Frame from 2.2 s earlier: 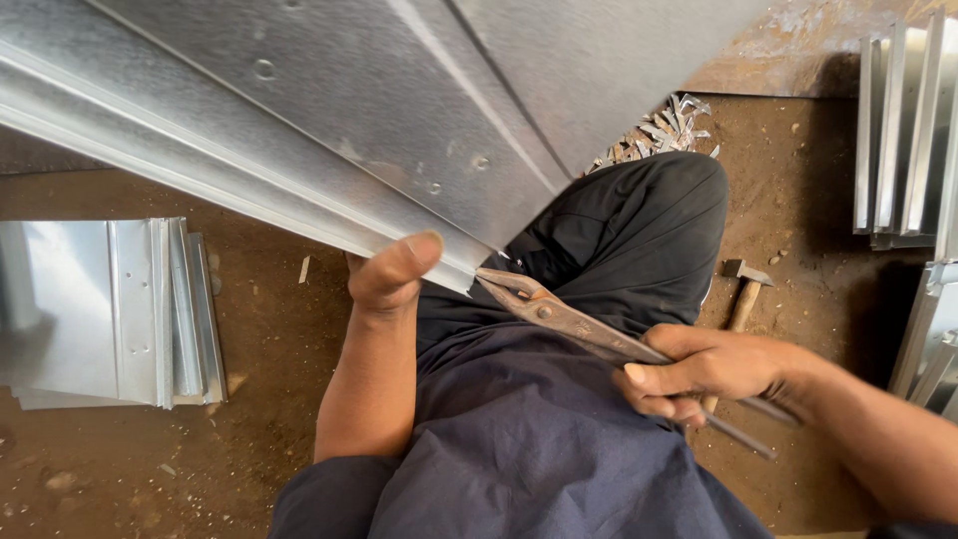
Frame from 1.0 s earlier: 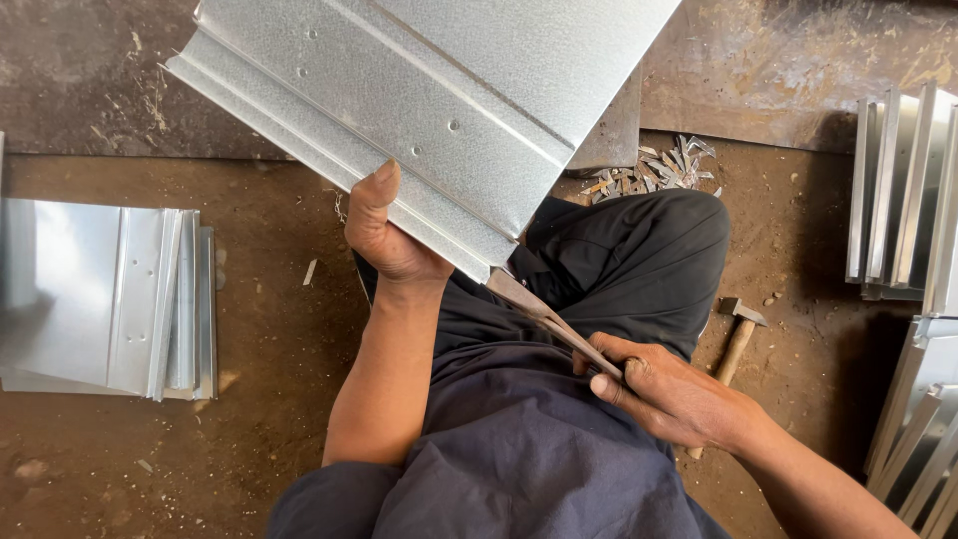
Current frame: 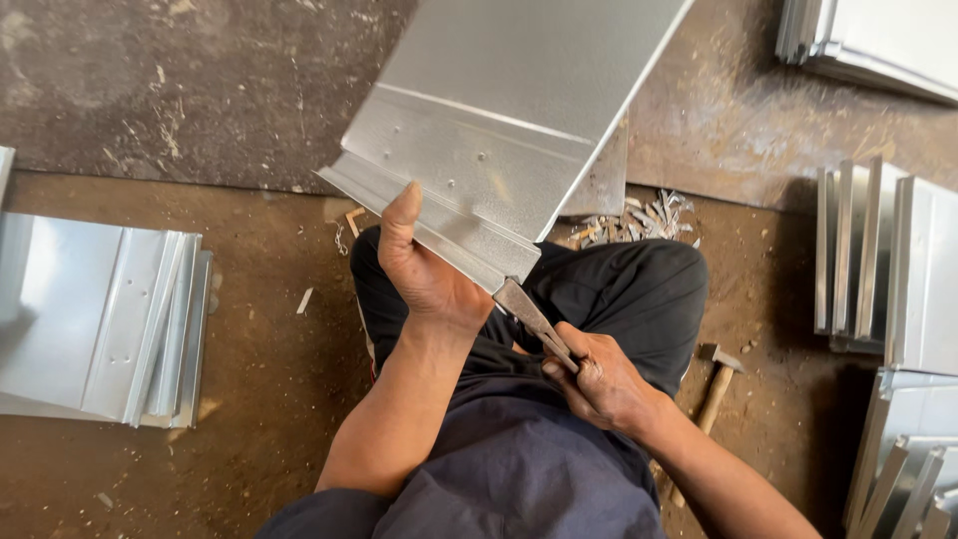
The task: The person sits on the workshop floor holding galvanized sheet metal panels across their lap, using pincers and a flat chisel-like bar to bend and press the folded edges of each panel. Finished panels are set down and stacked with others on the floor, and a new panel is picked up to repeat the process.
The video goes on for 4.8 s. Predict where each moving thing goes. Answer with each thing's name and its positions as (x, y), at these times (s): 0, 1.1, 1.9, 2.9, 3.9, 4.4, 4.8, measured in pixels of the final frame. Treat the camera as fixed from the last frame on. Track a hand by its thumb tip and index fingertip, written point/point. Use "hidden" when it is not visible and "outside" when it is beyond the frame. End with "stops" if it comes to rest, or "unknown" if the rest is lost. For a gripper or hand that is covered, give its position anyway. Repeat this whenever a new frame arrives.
long rusty steel pincers: (542, 329) (656, 345) (632, 273) (689, 301) (622, 351) (612, 379) (589, 381)
galvanized sheet panel with riveted handle: (501, 97) (548, 144) (494, 139) (459, 103) (436, 187) (380, 114) (390, 104)
left hand: (408, 196)/(449, 142) (451, 248)/(537, 215) (470, 271)/(464, 216) (485, 261)/(477, 208) (527, 306)/(527, 299) (434, 264)/(411, 207) (437, 262)/(414, 202)
right hand: (545, 366)/(555, 357) (698, 225)/(637, 223) (610, 257)/(623, 234) (675, 354)/(685, 388) (686, 406)/(729, 434) (647, 432)/(632, 453) (618, 439)/(625, 473)

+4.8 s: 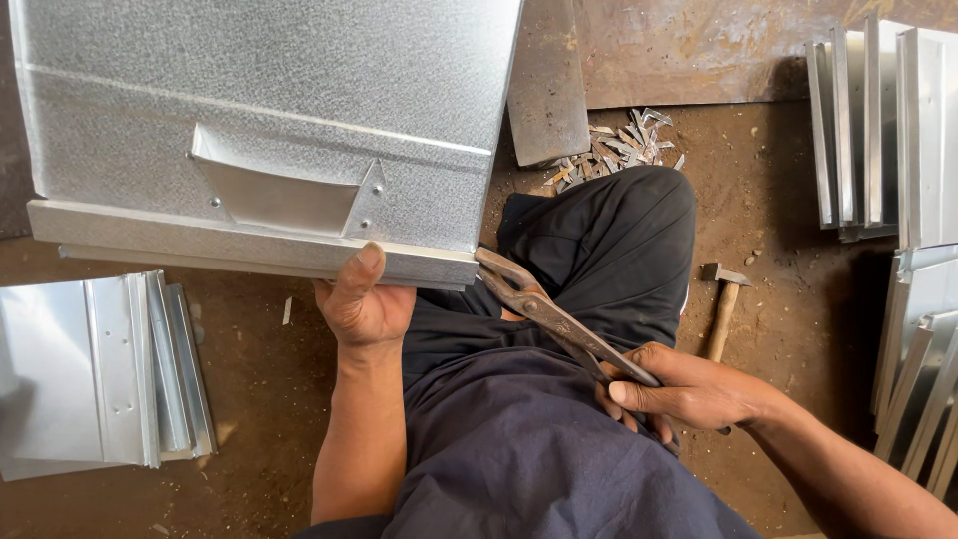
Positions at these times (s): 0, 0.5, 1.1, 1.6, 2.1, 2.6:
long rusty steel pincers: (576, 332) (566, 307) (606, 270) (640, 243) (593, 317) (591, 314)
galvanized sheet panel with riveted handle: (269, 90) (245, 75) (359, 118) (424, 131) (330, 107) (345, 123)
left hand: (375, 254)/(337, 192) (362, 229)/(322, 167) (399, 203)/(350, 153) (433, 216)/(404, 166) (423, 222)/(386, 173) (433, 236)/(408, 198)
right hand: (610, 390)/(625, 420) (609, 380)/(613, 390) (669, 290)/(710, 305) (741, 207)/(778, 215) (644, 358)/(667, 357) (651, 352)/(686, 346)

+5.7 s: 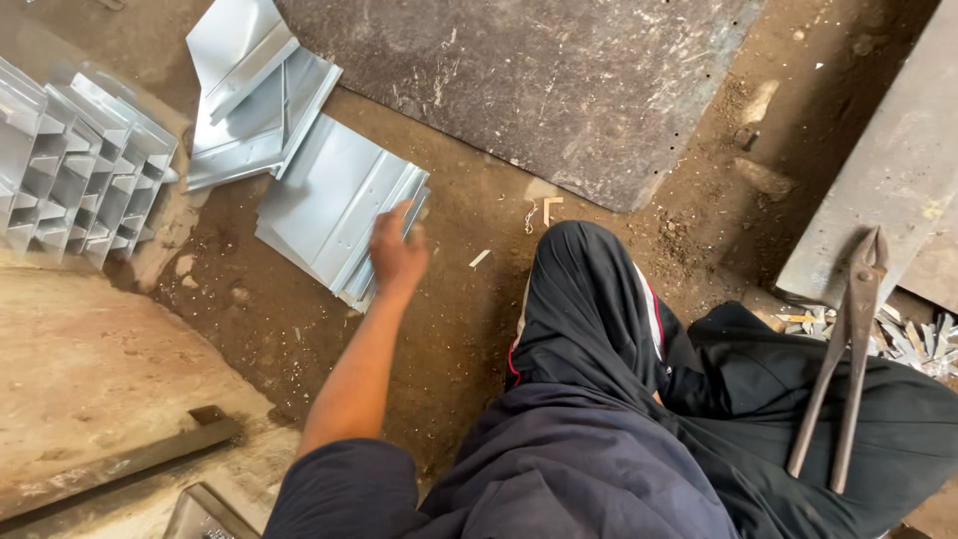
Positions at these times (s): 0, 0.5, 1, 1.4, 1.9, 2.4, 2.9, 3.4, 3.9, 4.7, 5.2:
long rusty steel pincers: (849, 347) (849, 347) (849, 347) (849, 347) (849, 347) (850, 346) (813, 444) (778, 405) (759, 397) (779, 466) (763, 498)
galvanized sheet panel with riveted handle: (335, 207) (357, 237) (380, 138) (775, 268) (947, 243) (688, 145) (689, 121) (801, 54) (793, 64) (720, 63) (719, 111)
left hand: (422, 220)/(412, 186) (407, 278)/(398, 258) (377, 250)/(368, 242) (653, 338)/(615, 331) (674, 309)/(715, 242) (585, 269)/(620, 218) (595, 198)/(633, 162) (648, 206)/(711, 162) (637, 227)/(683, 163) (631, 231)/(673, 172) (660, 294)/(669, 213)

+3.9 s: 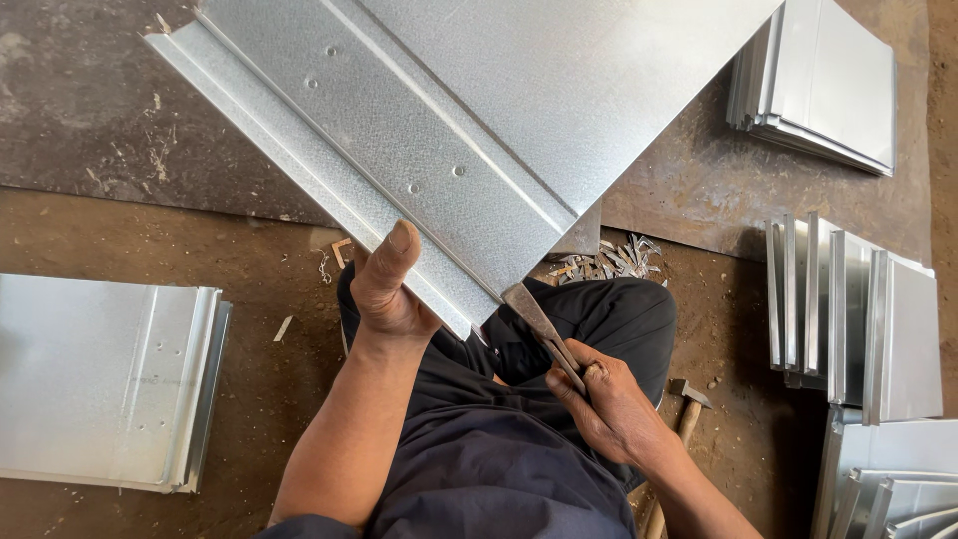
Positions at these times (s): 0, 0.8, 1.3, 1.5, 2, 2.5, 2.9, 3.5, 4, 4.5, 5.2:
long rusty steel pincers: (552, 343) (583, 386) (583, 417) (585, 421) (572, 428) (562, 434) (604, 448) (523, 408) (523, 411) (521, 409) (600, 319)
galvanized sheet panel with riveted handle: (472, 90) (423, 95) (459, 138) (445, 148) (413, 135) (453, 171) (529, 240) (473, 168) (442, 177) (450, 178) (405, 109)
left hand: (406, 239)/(422, 176) (403, 245)/(418, 186) (450, 291)/(430, 222) (457, 303)/(422, 232) (427, 272)/(410, 218) (440, 311)/(418, 238) (468, 374)/(472, 310) (425, 269)/(439, 218) (422, 273)/(424, 216) (423, 275)/(433, 222) (459, 274)/(434, 224)
right hand: (550, 376)/(562, 386) (577, 414)/(571, 443) (591, 440)/(615, 483) (592, 437)/(629, 482) (576, 448)/(589, 493) (569, 455)/(610, 489) (601, 467)/(659, 487) (538, 439)/(542, 440) (538, 443)/(544, 444) (531, 437)/(542, 438) (578, 322)/(593, 331)

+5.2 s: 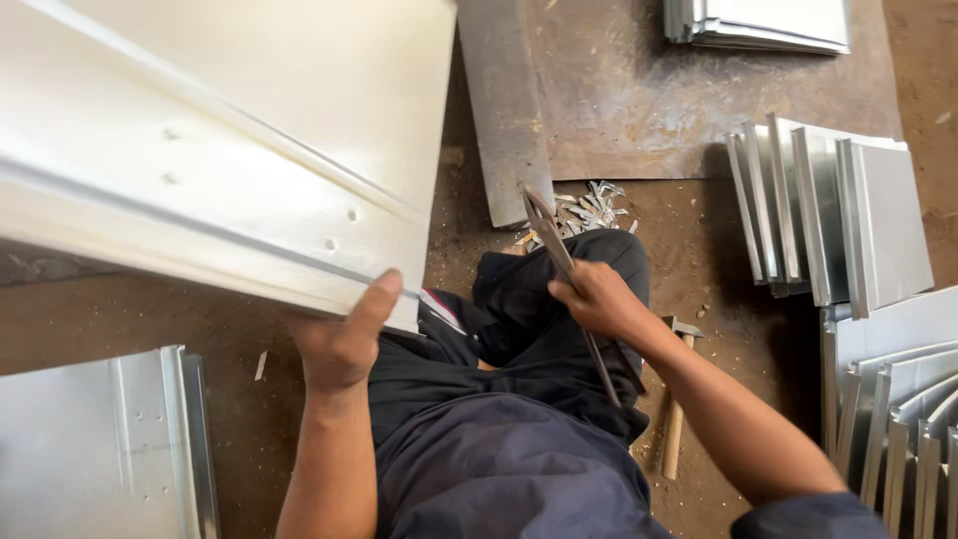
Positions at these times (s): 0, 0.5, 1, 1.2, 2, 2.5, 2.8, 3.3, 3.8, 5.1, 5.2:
long rusty steel pincers: (567, 277) (607, 325) (611, 307) (613, 300) (619, 271) (580, 363) (574, 355) (571, 358) (570, 341) (552, 368) (551, 337)
galvanized sheet panel with riveted handle: (239, 127) (455, 176) (527, 159) (437, 177) (310, 198) (326, 202) (315, 213) (319, 218) (427, 253) (284, 150) (274, 140)
left hand: (388, 280)/(347, 234) (399, 302)/(467, 295) (424, 326)/(375, 241) (418, 313)/(412, 256) (394, 327)/(372, 273) (443, 337)/(436, 302) (444, 338)/(436, 304) (447, 344)/(436, 312) (478, 333)/(482, 325) (381, 293)/(343, 233) (383, 278)/(341, 216)
right hand: (544, 286)/(562, 291) (620, 219)/(557, 216) (587, 245)/(576, 228) (536, 250)/(521, 235) (600, 325)/(598, 302) (613, 398)/(632, 404) (615, 392)/(641, 399) (615, 395)/(654, 400) (632, 379)/(673, 389) (571, 416)/(591, 429) (586, 389)/(607, 386)

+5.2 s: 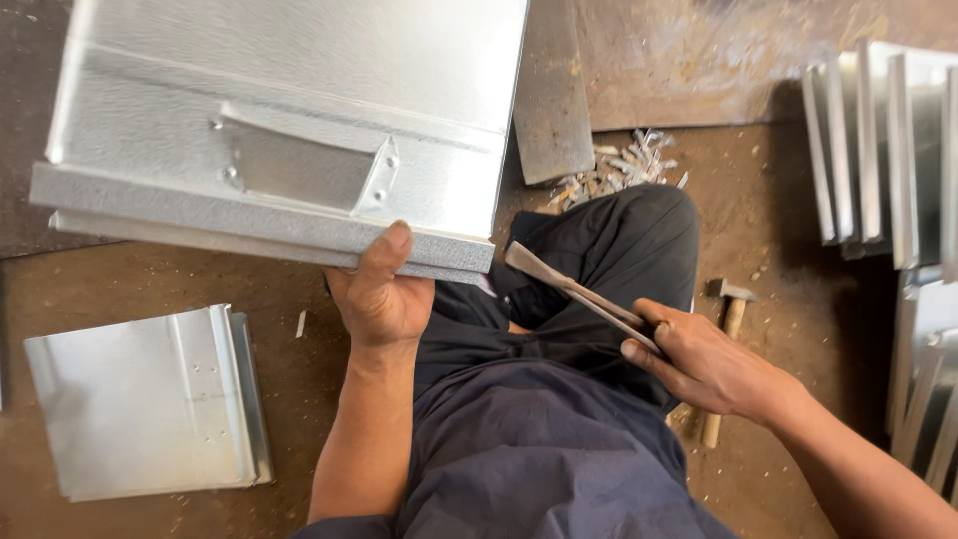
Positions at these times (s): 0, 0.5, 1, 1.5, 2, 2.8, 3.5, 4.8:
long rusty steel pincers: (587, 298) (627, 276) (630, 283) (634, 279) (589, 352) (599, 324) (596, 217) (597, 216)
galvanized sheet panel with riveted handle: (284, 90) (397, 132) (414, 147) (428, 147) (379, 127) (438, 157) (305, 89) hidden
left hand: (405, 237)/(360, 172) (432, 215)/(402, 173) (438, 224)/(407, 185) (448, 248)/(420, 180) (452, 247)/(427, 200) (512, 259)/(500, 252) (422, 245)/(378, 195) (465, 224)/(480, 181)
right hand: (623, 353)/(648, 350) (665, 297)/(702, 300) (689, 296)/(710, 302) (699, 276)/(725, 261) (628, 396)/(629, 387) (653, 358)/(719, 367) (586, 240)/(619, 242) outside

